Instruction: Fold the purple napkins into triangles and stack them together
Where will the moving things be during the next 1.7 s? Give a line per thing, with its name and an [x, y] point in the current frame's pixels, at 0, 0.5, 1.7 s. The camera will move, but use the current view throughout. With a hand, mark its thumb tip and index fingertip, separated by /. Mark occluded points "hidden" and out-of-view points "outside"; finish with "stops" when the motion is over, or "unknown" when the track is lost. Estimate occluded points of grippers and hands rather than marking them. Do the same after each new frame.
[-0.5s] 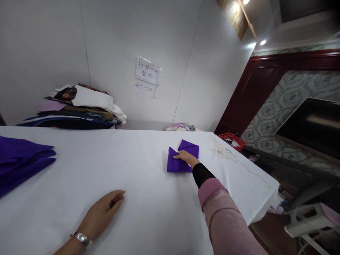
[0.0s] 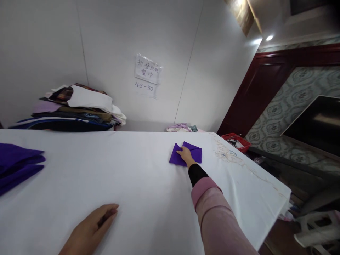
right hand: [177, 152]/[179, 148] [172, 165]/[172, 158] [175, 157]/[177, 157]

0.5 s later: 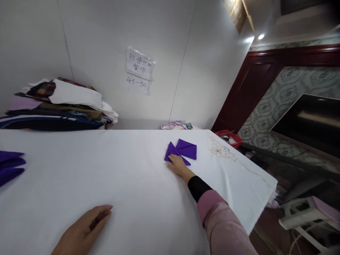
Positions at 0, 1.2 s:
right hand: [167, 163]/[168, 156] [171, 155]/[173, 155]

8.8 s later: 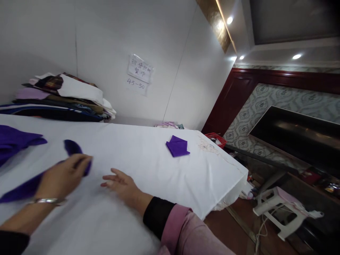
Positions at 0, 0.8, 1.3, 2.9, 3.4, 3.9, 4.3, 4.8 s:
purple cloth napkin: hidden [105, 181] [104, 182] hidden hidden [101, 177] [106, 181] [116, 179]
right hand: [108, 184]/[111, 170] [119, 177]/[118, 171] [169, 155]/[166, 149] [161, 147]/[163, 143] [161, 147]/[163, 142] [119, 203]/[114, 177] [119, 182]/[116, 172] [134, 168]/[131, 171]

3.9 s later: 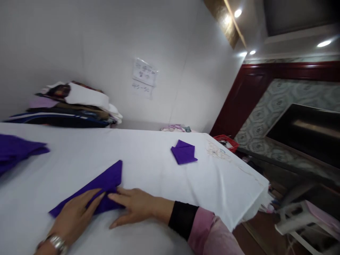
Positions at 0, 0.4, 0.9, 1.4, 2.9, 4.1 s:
purple cloth napkin: [97, 193] [101, 198] [113, 194] [100, 209] [116, 195] [105, 168]
left hand: [102, 195]/[106, 192] [100, 195]/[105, 201] [91, 200]/[101, 194] [56, 189]/[65, 178] [78, 202]/[78, 200] outside
right hand: [113, 226]/[111, 192] [115, 199]/[113, 186] [134, 182]/[130, 185] [140, 174]/[139, 178] [149, 171]/[154, 156] [175, 165]/[168, 160]

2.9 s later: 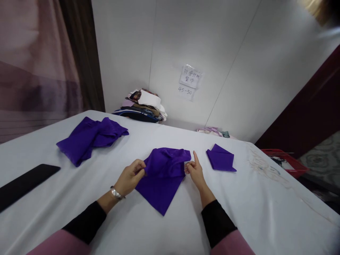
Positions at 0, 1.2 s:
purple cloth napkin: [164, 175] [162, 153]
left hand: [145, 170]/[145, 169] [109, 174]/[107, 171]
right hand: [187, 164]/[192, 152] [213, 166]/[207, 160]

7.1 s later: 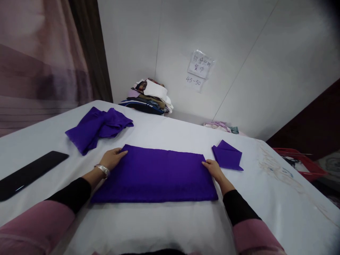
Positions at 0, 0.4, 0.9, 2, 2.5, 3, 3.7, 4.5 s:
left hand: [127, 150]/[126, 152] [129, 148]/[126, 150] [128, 149]/[126, 151] [145, 185]/[145, 170] [157, 167]/[155, 155] [157, 165]/[154, 154] [129, 180]/[125, 165] [123, 198]/[128, 176]
right hand: [202, 162]/[205, 167] [202, 160]/[203, 163] [203, 159]/[204, 163] [203, 188]/[206, 176] [162, 171]/[166, 158] [190, 166]/[195, 158] [204, 193]/[206, 179] [202, 199]/[203, 182]

